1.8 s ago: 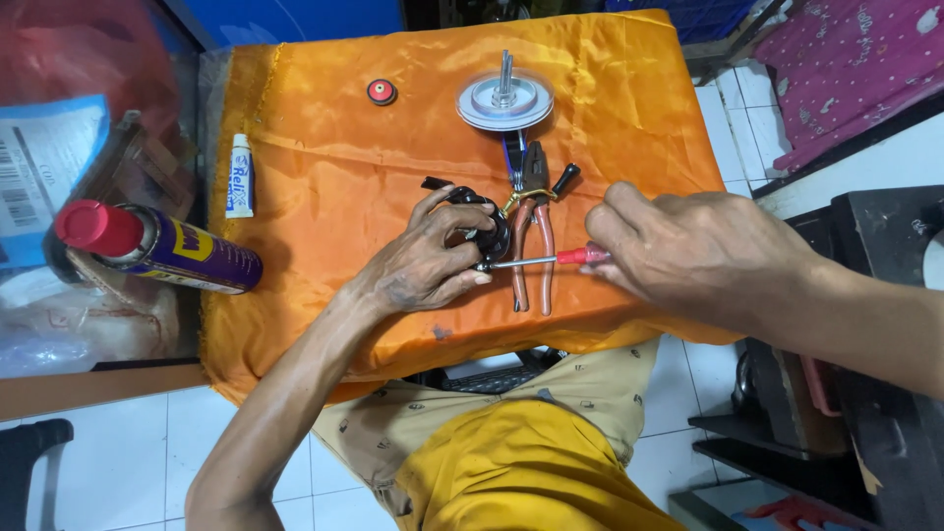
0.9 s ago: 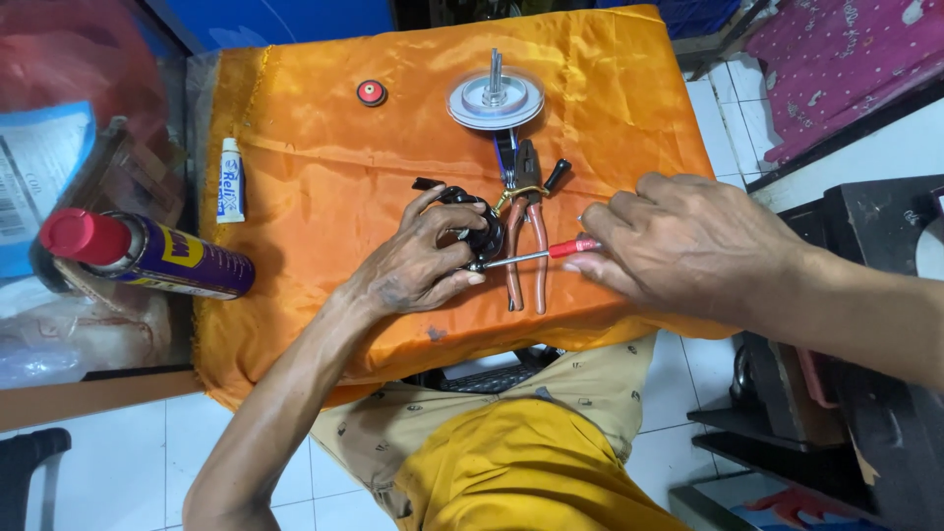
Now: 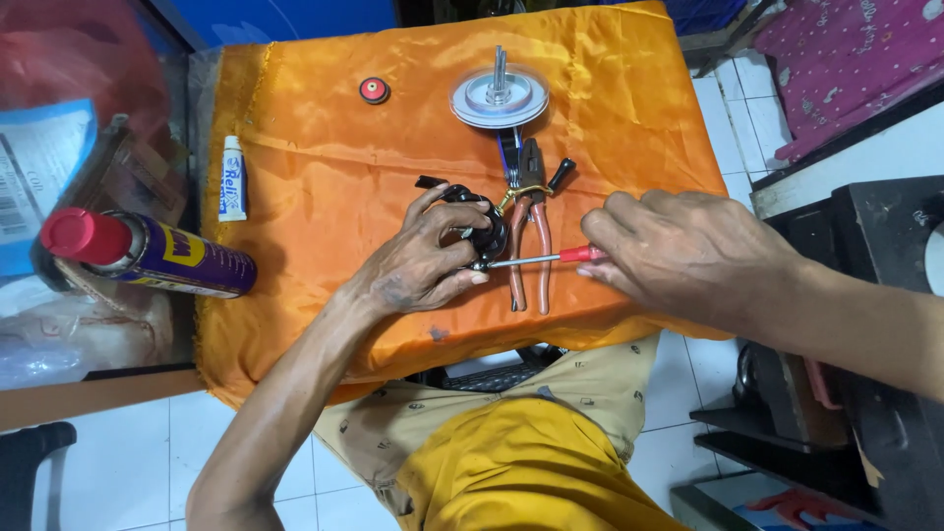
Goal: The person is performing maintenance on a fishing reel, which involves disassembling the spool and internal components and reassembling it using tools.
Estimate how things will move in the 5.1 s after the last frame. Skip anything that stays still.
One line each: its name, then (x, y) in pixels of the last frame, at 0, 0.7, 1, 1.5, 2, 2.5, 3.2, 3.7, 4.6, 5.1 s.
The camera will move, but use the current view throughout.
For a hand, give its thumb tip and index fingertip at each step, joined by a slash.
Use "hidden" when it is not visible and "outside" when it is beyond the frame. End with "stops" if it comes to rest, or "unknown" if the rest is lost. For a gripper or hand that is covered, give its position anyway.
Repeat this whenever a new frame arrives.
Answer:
red-handled screwdriver: (575, 255) (509, 265) (499, 258) (530, 246) (579, 260) (579, 258) (575, 253) (576, 251) (585, 245) (503, 273)
right hand: (578, 264)/(622, 238) (501, 282)/(494, 264) (499, 270)/(496, 261) (536, 262)/(536, 241) (589, 275)/(582, 247) (595, 270)/(621, 257) (584, 283)/(632, 235) (589, 265)/(635, 250) (596, 260)/(614, 236) (508, 279)/(484, 249)

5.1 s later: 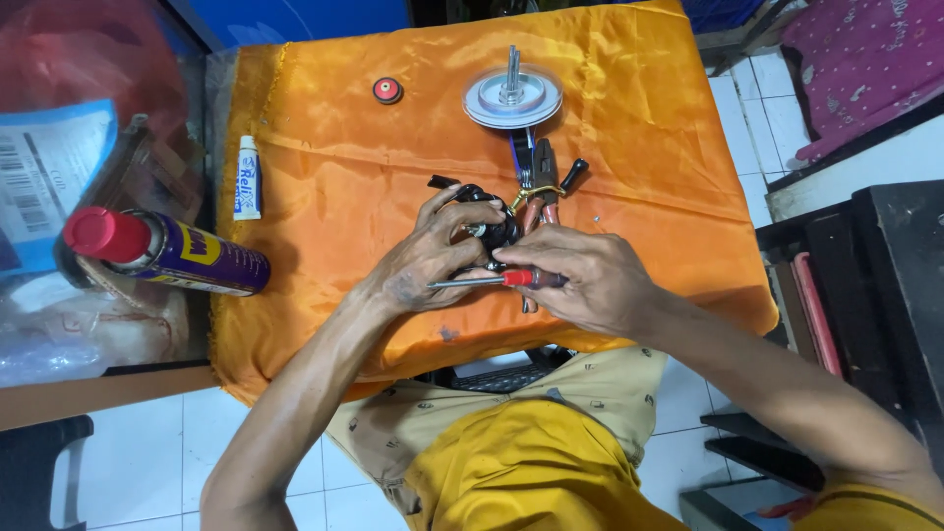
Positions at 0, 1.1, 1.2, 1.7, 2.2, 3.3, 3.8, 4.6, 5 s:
red-handled screwdriver: (516, 277) (632, 201) (624, 203) (643, 152) (667, 130) (690, 133) stops
curved metal bail wire with black arm: hidden hidden hidden hidden hidden (450, 183) (442, 181) (427, 179) (423, 166)
left hand: (496, 282)/(479, 265) (495, 281)/(475, 265) (495, 282)/(477, 265) (497, 279)/(477, 263) (496, 279)/(477, 264) (483, 275)/(471, 258) (469, 267)/(462, 254) (431, 214)/(429, 214) (411, 195)/(415, 199)
right hand: (520, 282)/(497, 251) (628, 226)/(635, 219) (618, 229)/(623, 221) (633, 185)/(643, 155) (656, 153)/(672, 129) (507, 266)/(491, 248) (506, 265)/(491, 249) (508, 271)/(491, 257) (498, 284)/(481, 269)

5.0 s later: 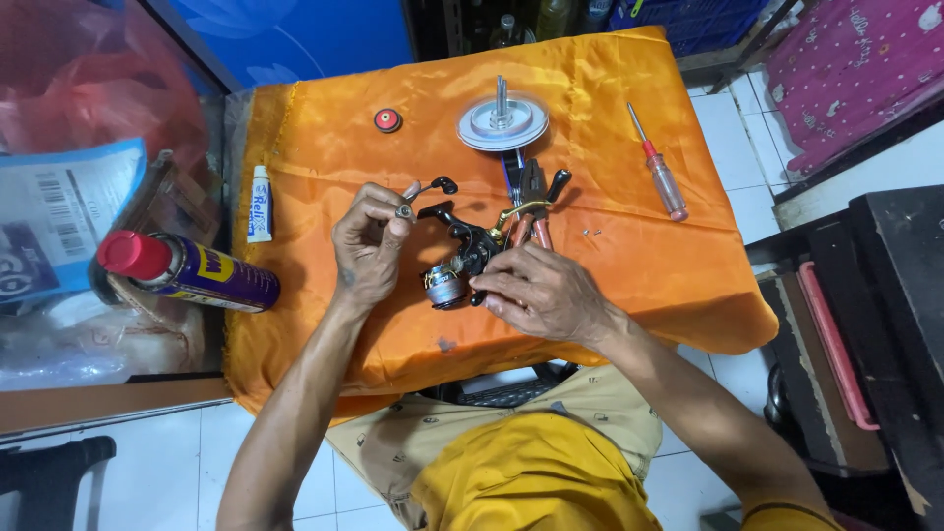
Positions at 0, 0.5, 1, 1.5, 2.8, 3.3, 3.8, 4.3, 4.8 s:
reel spool with grey line: (444, 285) (444, 285) (444, 285) (444, 285) (444, 285) (444, 285) (424, 282) (449, 344) (395, 289)
curved metal bail wire with black arm: (415, 189) (423, 197) (433, 199) (467, 217) (588, 114) (570, 95) stops
left hand: (405, 215)/(410, 219) (416, 220)/(420, 223) (439, 234)/(444, 229) (467, 236)/(471, 226) (407, 270)/(414, 232) (449, 357)/(420, 228) (437, 310)/(430, 250) (460, 374)/(470, 310) (391, 308)/(413, 247)
right hand: (488, 296)/(473, 282) (480, 304)/(469, 288) (457, 243)/(442, 205) (481, 234)/(464, 214) (578, 152)/(573, 147) (566, 148)/(564, 129) (579, 179)/(569, 137) (493, 263)/(462, 233) (494, 256)/(466, 244)

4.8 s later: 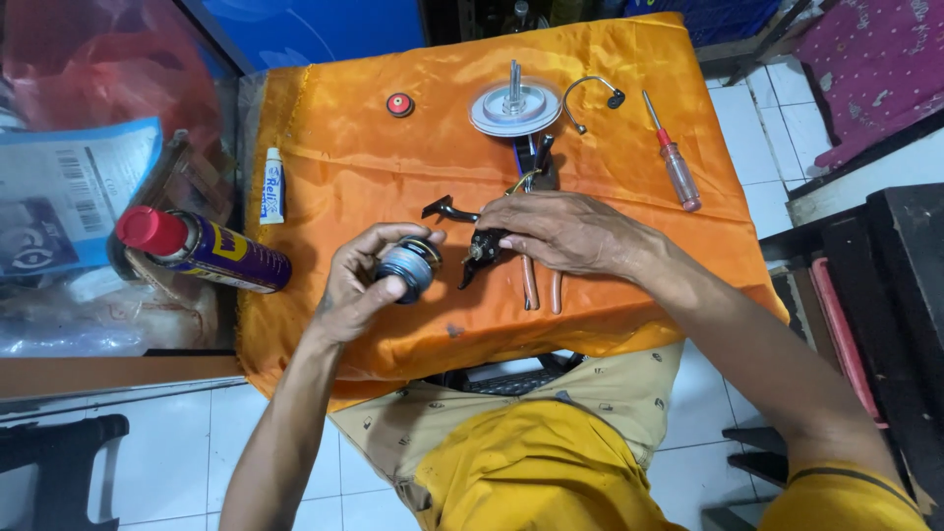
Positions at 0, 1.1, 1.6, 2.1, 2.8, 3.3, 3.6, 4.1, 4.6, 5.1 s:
black and gold fishing reel body: (487, 242) (489, 136) (409, 103) (346, 122) (354, 121) (375, 127) (386, 133) (383, 126) stops
reel spool with grey line: (406, 270) (470, 415) (494, 394) (483, 386) (467, 373) (455, 373) (469, 362) (492, 133) (564, 125) (566, 139)
left hand: (401, 289)/(423, 230) (471, 447)/(506, 384) (500, 419)/(525, 365) (495, 416)/(511, 354) (479, 402)/(491, 340) (464, 399)/(479, 337) (478, 390)/(495, 327) (502, 148)/(492, 95) (537, 171)/(520, 116) (470, 146)/(470, 91)
right hand: (505, 240)/(476, 227) (517, 140)/(517, 112) (421, 93)/(430, 77) (333, 153)/(335, 128) (337, 155)/(328, 158) (393, 177)/(377, 165) (423, 174)/(418, 168) (561, 104)/(556, 48) (553, 161)/(558, 92) (578, 159)/(549, 115)

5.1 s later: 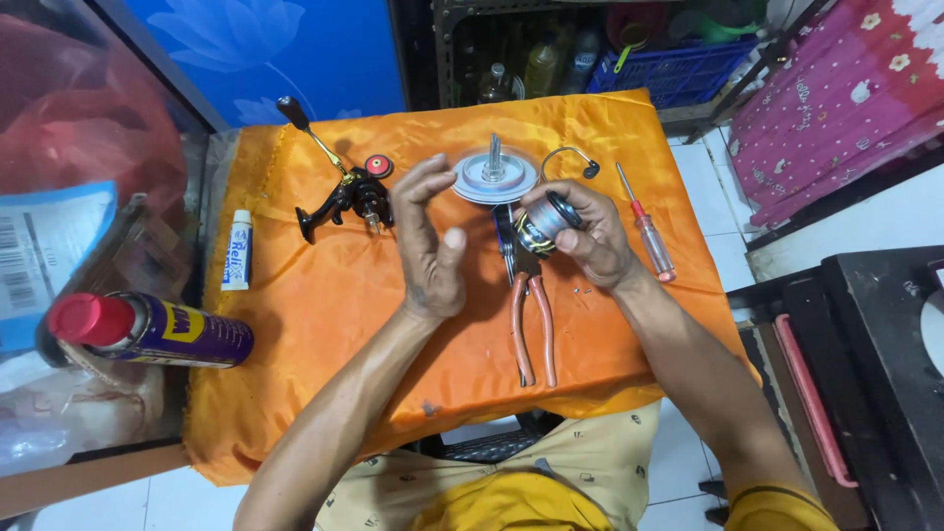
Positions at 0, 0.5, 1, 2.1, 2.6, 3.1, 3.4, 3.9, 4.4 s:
reel spool with grey line: (547, 221) (535, 245) (534, 225) (515, 284) (552, 208) (516, 246) (531, 208) (513, 246) (536, 249)
left hand: (452, 237)/(452, 177) (474, 257)/(467, 159) (512, 264)/(530, 249) (478, 209)/(460, 255) (507, 252)/(495, 282) (490, 226)/(496, 255) (506, 240)/(505, 268) (479, 215)/(489, 244) (500, 229)/(499, 261)
right hand: (559, 241)/(529, 194) (550, 245)/(491, 218) (547, 207)/(486, 203) (516, 317)/(501, 262) (555, 240)/(571, 178) (513, 277)/(522, 227) (521, 235)/(555, 187) (508, 281)/(518, 233) (536, 286)/(557, 218)

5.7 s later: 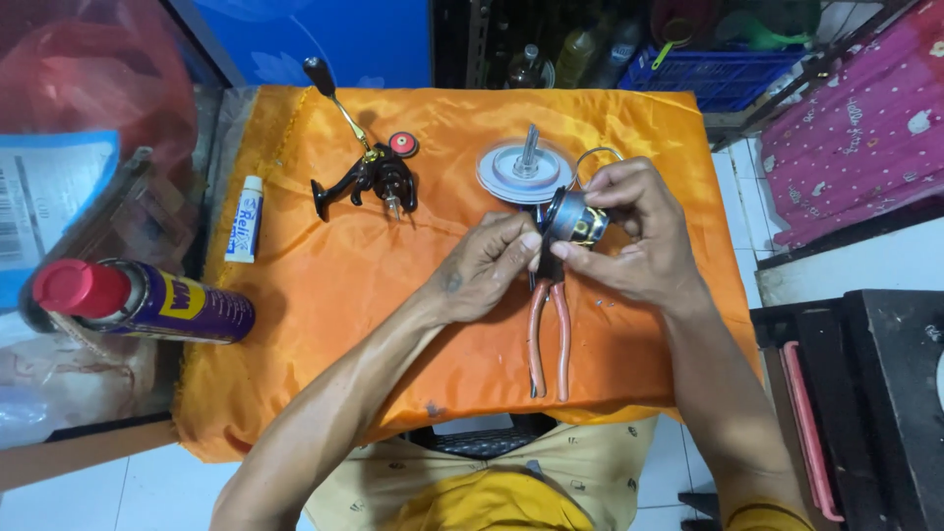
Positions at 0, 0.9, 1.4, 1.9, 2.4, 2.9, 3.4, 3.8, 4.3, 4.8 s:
reel spool with grey line: (571, 220) (572, 227) (560, 293) (578, 224) (559, 236) (565, 294) (575, 232) (563, 274) (573, 244) (564, 226)
left hand: (540, 235)/(535, 269) (545, 242)/(537, 271) (536, 236)/(526, 273) (543, 241)/(535, 278) (527, 230)/(525, 267) (534, 238)/(525, 275) (547, 250)/(538, 288) (532, 237)/(525, 272) (538, 242)/(531, 276) (542, 242)/(531, 279)
right hand: (563, 249)/(594, 197) (557, 254)/(589, 208) (562, 331)/(559, 273) (562, 256)/(606, 213) (550, 264)/(568, 223) (568, 331)/(570, 271) (565, 266)/(604, 216) (559, 309)/(565, 259) (563, 279)/(597, 225) (557, 254)/(575, 214)

